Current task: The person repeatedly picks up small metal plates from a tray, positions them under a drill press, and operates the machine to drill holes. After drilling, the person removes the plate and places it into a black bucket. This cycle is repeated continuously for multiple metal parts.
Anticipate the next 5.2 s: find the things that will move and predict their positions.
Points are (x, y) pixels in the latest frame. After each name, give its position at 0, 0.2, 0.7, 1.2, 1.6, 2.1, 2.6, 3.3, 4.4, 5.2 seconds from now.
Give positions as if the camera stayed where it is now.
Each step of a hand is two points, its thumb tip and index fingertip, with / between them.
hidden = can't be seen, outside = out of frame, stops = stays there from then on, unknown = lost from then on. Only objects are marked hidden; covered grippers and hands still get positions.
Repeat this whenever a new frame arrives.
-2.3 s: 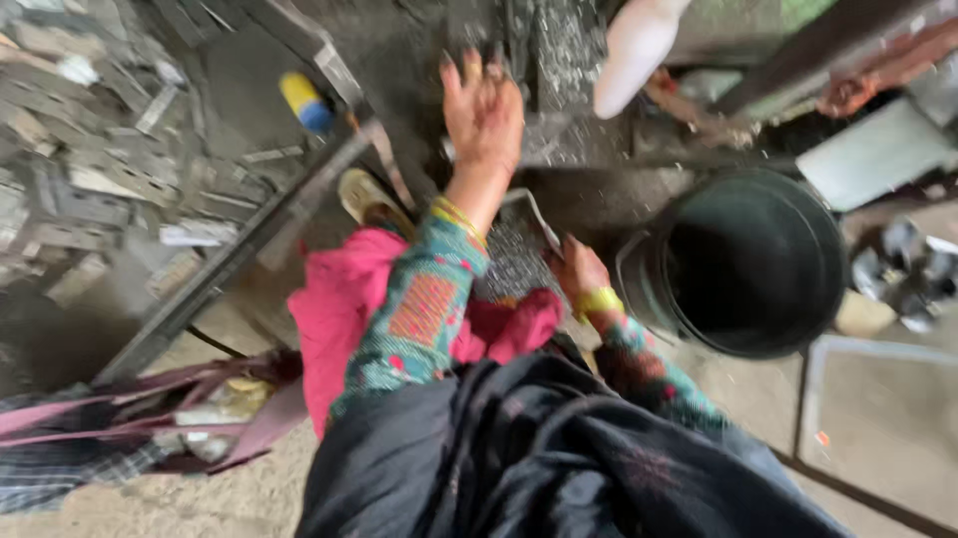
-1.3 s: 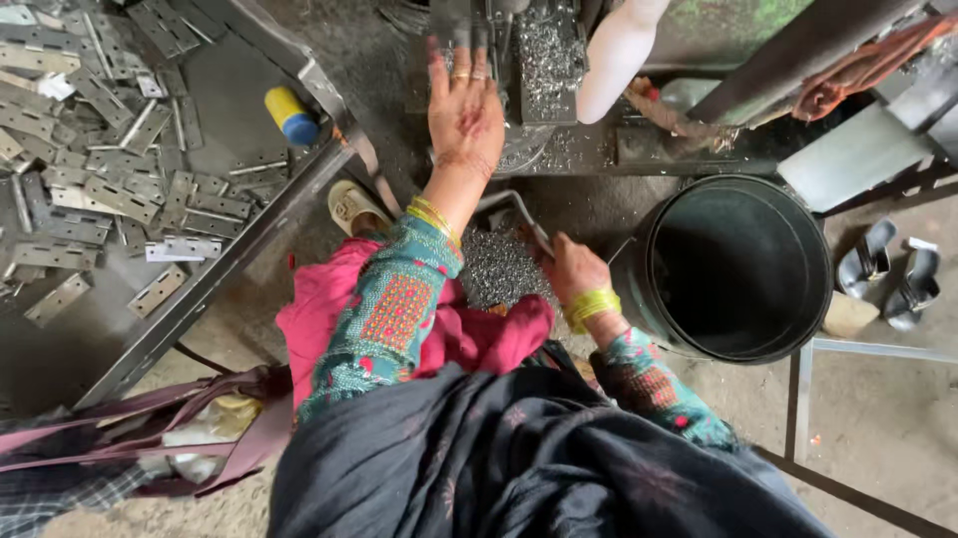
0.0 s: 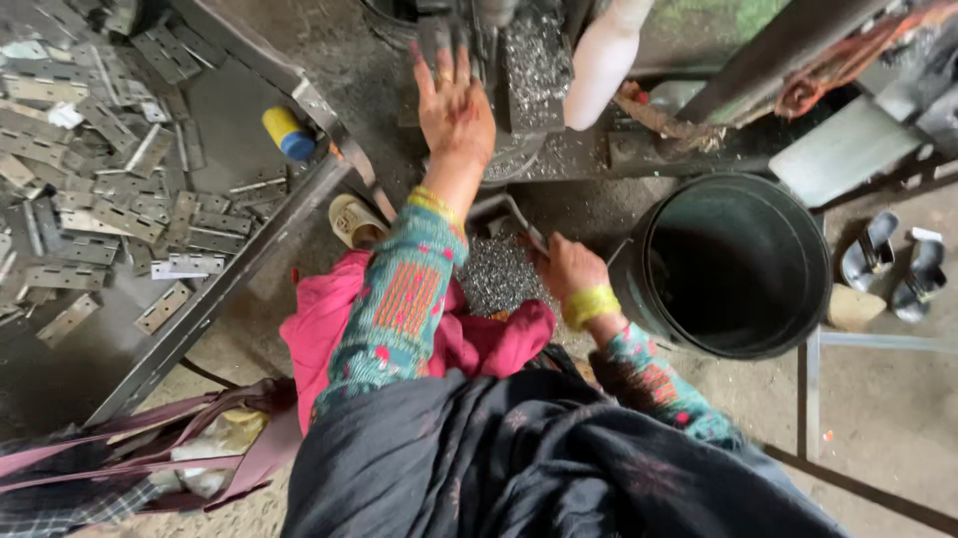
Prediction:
bent metal drill press lever: (524, 224) (524, 236) (521, 200) (521, 214) (525, 235) (519, 192) (526, 196) (519, 190) (521, 217) (513, 177)
steel hinge plates: (446, 36) (448, 24) (452, 75) (455, 42) (449, 46) (447, 56) (467, 146) (466, 87) (449, 49) hidden
left hand: (469, 91)/(461, 65) (474, 72)/(465, 57) (474, 125)/(469, 106) (476, 95)/(466, 72) (473, 100)/(467, 78) (487, 120)/(467, 69) (484, 168)/(484, 127) (470, 115)/(465, 92) (481, 93)/(477, 63) (302, 183)/(299, 165)
right hand: (536, 257)/(554, 253) (537, 264)/(553, 256) (536, 214)/(553, 201) (532, 248)/(552, 233) (531, 262)/(547, 242) (539, 180)/(558, 166) (544, 174)/(560, 169) (539, 189)/(555, 177) (538, 253)/(555, 242) (548, 158)/(555, 143)

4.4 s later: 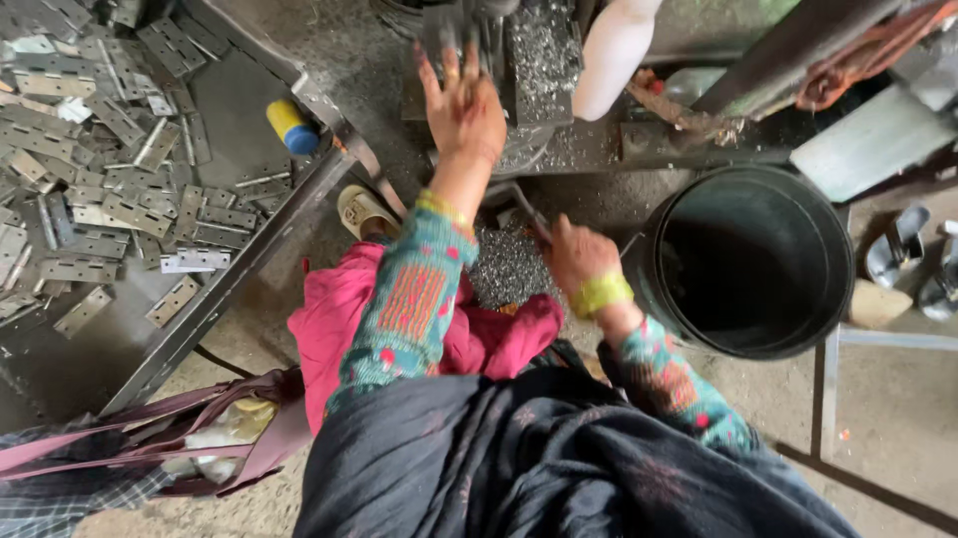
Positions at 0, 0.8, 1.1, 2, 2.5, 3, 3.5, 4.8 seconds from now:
bent metal drill press lever: (530, 211) (520, 173) (502, 162) (531, 199) (533, 206) (533, 205) (532, 204) (535, 224)
steel hinge plates: hidden hidden hidden (275, 158) (447, 104) (473, 68) (468, 62) (463, 39)
left hand: (488, 83)/(484, 51) (308, 177)/(304, 158) (263, 179)/(257, 153) (269, 169)/(249, 148) (431, 109)/(428, 108) (493, 125)/(482, 84) (494, 116)/(485, 95) (475, 86)/(469, 50)
right hand: (546, 248)/(564, 237) (555, 153)/(563, 137) (516, 147)/(526, 146) (554, 228)/(567, 218) (551, 231)/(569, 223) (548, 236)/(559, 208) (539, 239)/(560, 198) (541, 255)/(561, 252)

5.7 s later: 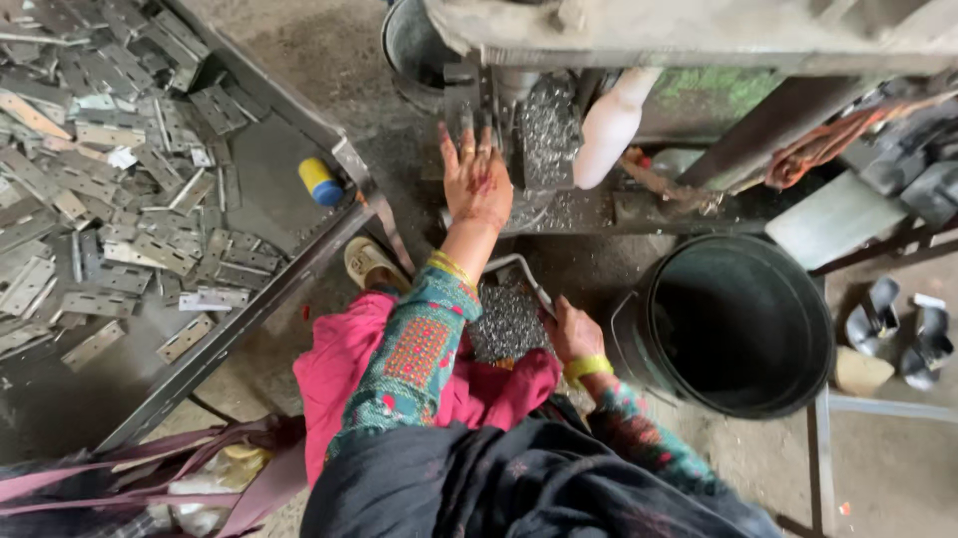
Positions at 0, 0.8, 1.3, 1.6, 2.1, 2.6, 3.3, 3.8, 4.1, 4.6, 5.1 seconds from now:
bent metal drill press lever: (533, 284) (533, 284) (532, 247) (540, 251) (530, 247) (535, 278) (535, 285) (534, 251) (517, 238) (529, 234) (540, 234)
steel hinge plates: (473, 120) (475, 102) (482, 175) (496, 135) (482, 141) (476, 118) (478, 100) hidden hidden hidden hidden
steel hinge plates: hidden hidden hidden hidden hidden hidden hidden hidden hidden (392, 240) (495, 163)
left hand: (497, 161)/(491, 140) (489, 131)/(483, 108) (505, 215)/(499, 183) (509, 174)/(511, 162) (494, 176)/(493, 146) (493, 159)/(488, 136) (499, 130)/(484, 116) (348, 208)/(333, 189) (239, 239)/(213, 225) (378, 248)/(373, 217) (510, 194)/(513, 165)
right hand: (543, 316)/(558, 298) (545, 318)/(558, 304) (556, 243)/(571, 227) (553, 249)/(567, 231) (545, 255)/(563, 242) (546, 303)/(563, 301) (546, 314)/(564, 309) (557, 267)/(578, 247) (547, 246)/(565, 235) (462, 282)/(458, 260) (550, 225)/(569, 213)

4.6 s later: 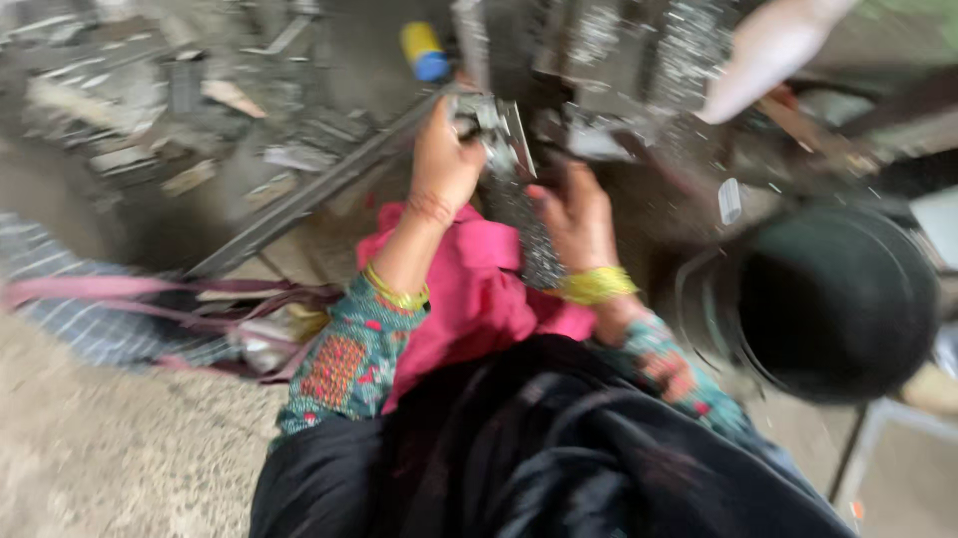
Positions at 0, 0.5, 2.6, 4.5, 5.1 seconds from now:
bent metal drill press lever: (644, 154) (656, 155) (621, 205) (615, 208) (615, 216)
steel hinge plates: (491, 131) (620, 66) outside (605, 20) outside
left hand: (474, 137)/(477, 101) (626, 107)/(639, 73) (619, 39)/(611, 14) (617, 58)/(627, 33) (626, 53)/(620, 33)
right hand: (554, 192)/(556, 168) (671, 148)/(699, 137) (623, 245)/(642, 246) (618, 243)/(636, 247) (619, 253)/(639, 245)

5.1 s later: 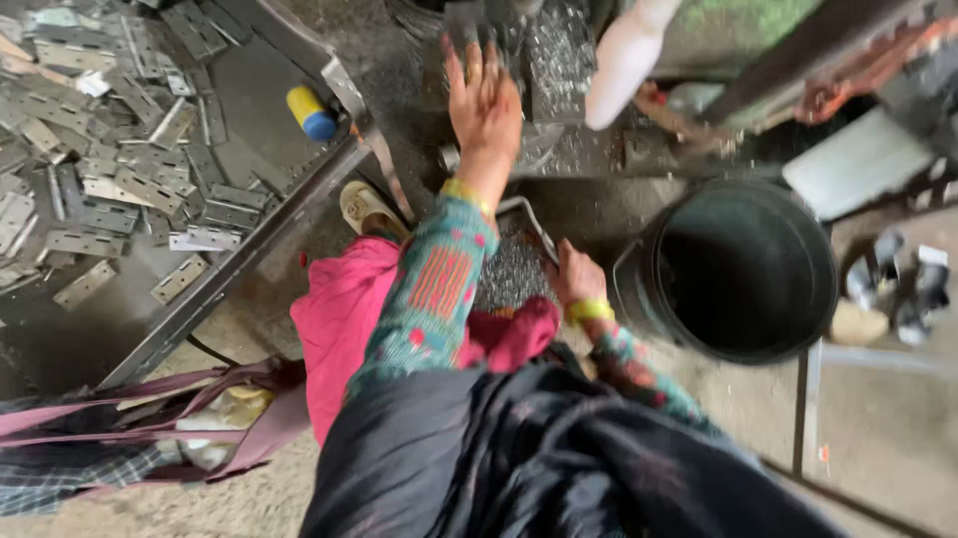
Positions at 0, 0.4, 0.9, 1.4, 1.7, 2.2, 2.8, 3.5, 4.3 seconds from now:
bent metal drill press lever: (537, 227) (536, 226) (544, 183) (533, 166) (547, 162) (547, 162) (538, 196) (538, 228) (535, 185)
steel hinge plates: hidden hidden hidden hidden (325, 155) (505, 117) (493, 85) (488, 47) (501, 80)
left hand: (504, 82)/(495, 65) (476, 65)/(471, 32) (343, 148)/(338, 146) (231, 173)/(214, 160) (309, 174)/(305, 157) (473, 136)/(482, 110) (502, 124)/(498, 120) (499, 81)/(497, 69) (491, 122)/(493, 84)
right hand: (547, 262)/(564, 250) (546, 254)/(567, 249) (574, 180)/(590, 167) (572, 163)/(583, 162) (486, 195)/(494, 190) (529, 107)/(524, 108) (560, 224)/(568, 213) (546, 258)/(563, 256) (563, 187)/(598, 153)

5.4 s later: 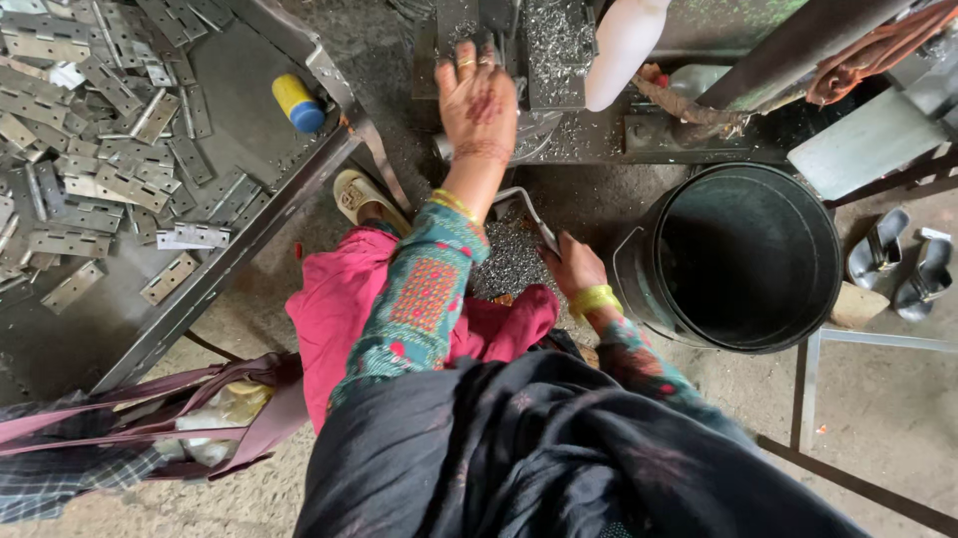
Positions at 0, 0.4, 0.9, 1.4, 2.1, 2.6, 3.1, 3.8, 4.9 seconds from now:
bent metal drill press lever: (537, 220) (535, 202) (538, 206) (545, 210) (528, 159) (523, 153) (535, 141) (535, 141) (537, 184)
steel hinge plates: (486, 45) (489, 22) (472, 20) hidden hidden hidden hidden hidden hidden
steel hinge plates: hidden hidden hidden hidden (243, 171) (241, 164) (193, 138) (475, 190) (480, 27)
left hand: (464, 82)/(455, 69) (497, 61)/(486, 47) (483, 67)/(476, 35) (490, 62)/(478, 32) (247, 178)/(211, 157) (217, 161)/(227, 159) (175, 139)/(160, 127) (481, 187)/(472, 170) (493, 82)/(493, 75)
right hand: (537, 246)/(561, 245) (549, 238)/(567, 228) (545, 239)/(567, 239) (550, 242)/(568, 239) (564, 156)/(575, 148) (521, 187)/(543, 174) (472, 222)/(472, 211) (494, 216)/(488, 207) (557, 216)/(570, 204)

